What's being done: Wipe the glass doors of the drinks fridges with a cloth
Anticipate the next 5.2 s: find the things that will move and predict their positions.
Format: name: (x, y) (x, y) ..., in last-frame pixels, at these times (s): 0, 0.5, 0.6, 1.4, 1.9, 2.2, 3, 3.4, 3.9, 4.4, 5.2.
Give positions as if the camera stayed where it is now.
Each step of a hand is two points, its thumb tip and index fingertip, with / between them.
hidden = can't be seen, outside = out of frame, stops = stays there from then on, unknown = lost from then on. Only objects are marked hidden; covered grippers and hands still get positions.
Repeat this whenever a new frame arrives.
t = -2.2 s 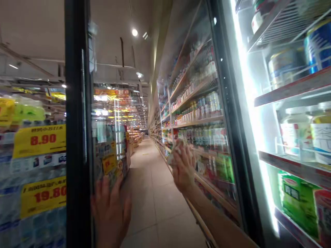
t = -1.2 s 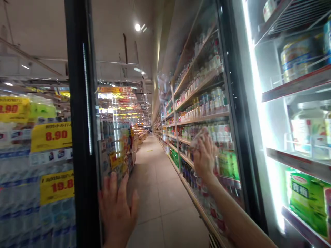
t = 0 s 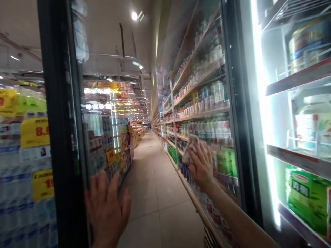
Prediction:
crumpled pale cleaning cloth: (194, 149) (206, 150) (178, 166) (178, 174) (155, 196) (192, 173) (198, 177) (189, 180) (149, 214) (153, 239) (191, 222)
left hand: (125, 189)/(117, 174) (137, 187)/(135, 172) unknown
right hand: (193, 161)/(189, 148) (194, 166)/(195, 151) (182, 176)/(178, 162) (172, 190)/(170, 174) (159, 206)/(151, 191) (184, 189)/(185, 173) (186, 197)/(186, 181) (178, 201)/(176, 184) (146, 236)/(137, 227) (152, 243)/(138, 240) (191, 228)/(179, 217)

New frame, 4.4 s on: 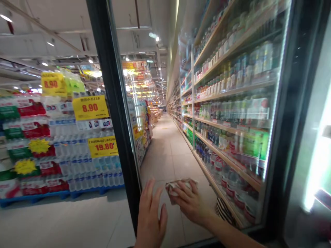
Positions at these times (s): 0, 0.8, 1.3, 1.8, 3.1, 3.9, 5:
crumpled pale cleaning cloth: (180, 189) (211, 184) (242, 164) (270, 150) (195, 151) (155, 153) (192, 137)
left hand: (160, 203)/(163, 187) (193, 200)/(197, 189) (202, 192)/(206, 182) (200, 193)/(204, 183) (168, 172)/(169, 159) (151, 186)/(150, 172) (162, 147)/(159, 132)
right hand: (179, 191)/(169, 187) (211, 189)/(201, 179) (233, 173)/(231, 162) (262, 159)/(267, 149) (194, 170)/(187, 158) (151, 170)/(140, 160) (194, 143)/(186, 133)

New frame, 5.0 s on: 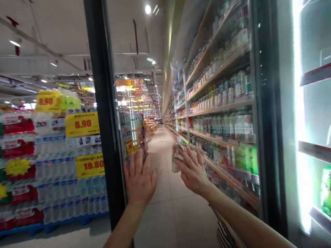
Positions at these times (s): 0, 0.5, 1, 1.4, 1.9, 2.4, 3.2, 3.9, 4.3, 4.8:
crumpled pale cleaning cloth: (184, 156) (222, 135) (211, 151) (231, 146) (196, 161) (210, 155) (208, 158) (205, 156) (214, 154) (219, 150)
right hand: (186, 162)/(177, 153) (212, 149)/(213, 136) (211, 161)/(207, 149) (228, 156)/(228, 143) (200, 168)/(193, 158) (205, 169)/(203, 157) (203, 173)/(201, 160) (203, 167)/(197, 155) (209, 168)/(205, 156) (210, 164)/(212, 150)

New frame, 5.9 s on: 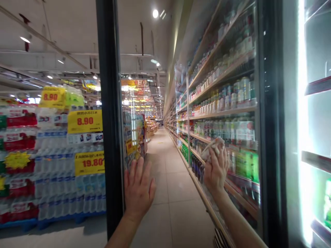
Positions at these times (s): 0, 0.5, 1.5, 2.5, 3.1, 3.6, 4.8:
crumpled pale cleaning cloth: (213, 149) (226, 151) (180, 163) (145, 161) (165, 171) (160, 162) (182, 179)
right hand: (204, 164)/(206, 150) (219, 160)/(222, 147) (191, 173)/(193, 156) (205, 159)/(204, 148) stops

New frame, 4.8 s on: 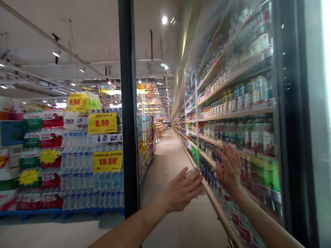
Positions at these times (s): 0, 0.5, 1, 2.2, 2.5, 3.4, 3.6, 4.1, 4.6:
crumpled pale cleaning cloth: (193, 180) (181, 151) (173, 184) (172, 157) (177, 146) (182, 175) (166, 148) (171, 155) (173, 162)
left hand: (193, 188)/(201, 179) (187, 170)/(192, 158) (171, 188)/(179, 179) (178, 179)/(182, 165) (185, 163)/(187, 149) (180, 181)/(187, 170) (172, 164)/(175, 150) (172, 167)/(178, 155) (176, 177)/(183, 166)

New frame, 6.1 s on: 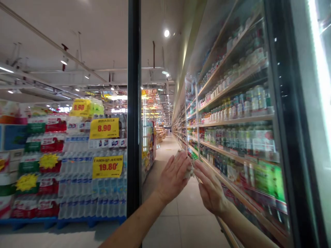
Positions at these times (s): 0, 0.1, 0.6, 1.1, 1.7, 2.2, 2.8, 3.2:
crumpled pale cleaning cloth: (184, 164) (182, 168) (177, 168) (201, 169) (261, 160) (244, 158) (235, 165) (240, 157)
left hand: (187, 176)/(189, 160) (186, 178)/(184, 159) (170, 189)/(163, 169) (172, 184)/(168, 168) (172, 184)/(170, 169) stops
right hand: (202, 182)/(196, 169) (191, 180)/(184, 166) (176, 178)/(175, 168) (201, 180)/(195, 171) (243, 168)/(249, 156) (233, 172)/(236, 159) (229, 177)/(226, 166) (232, 172)/(231, 160)

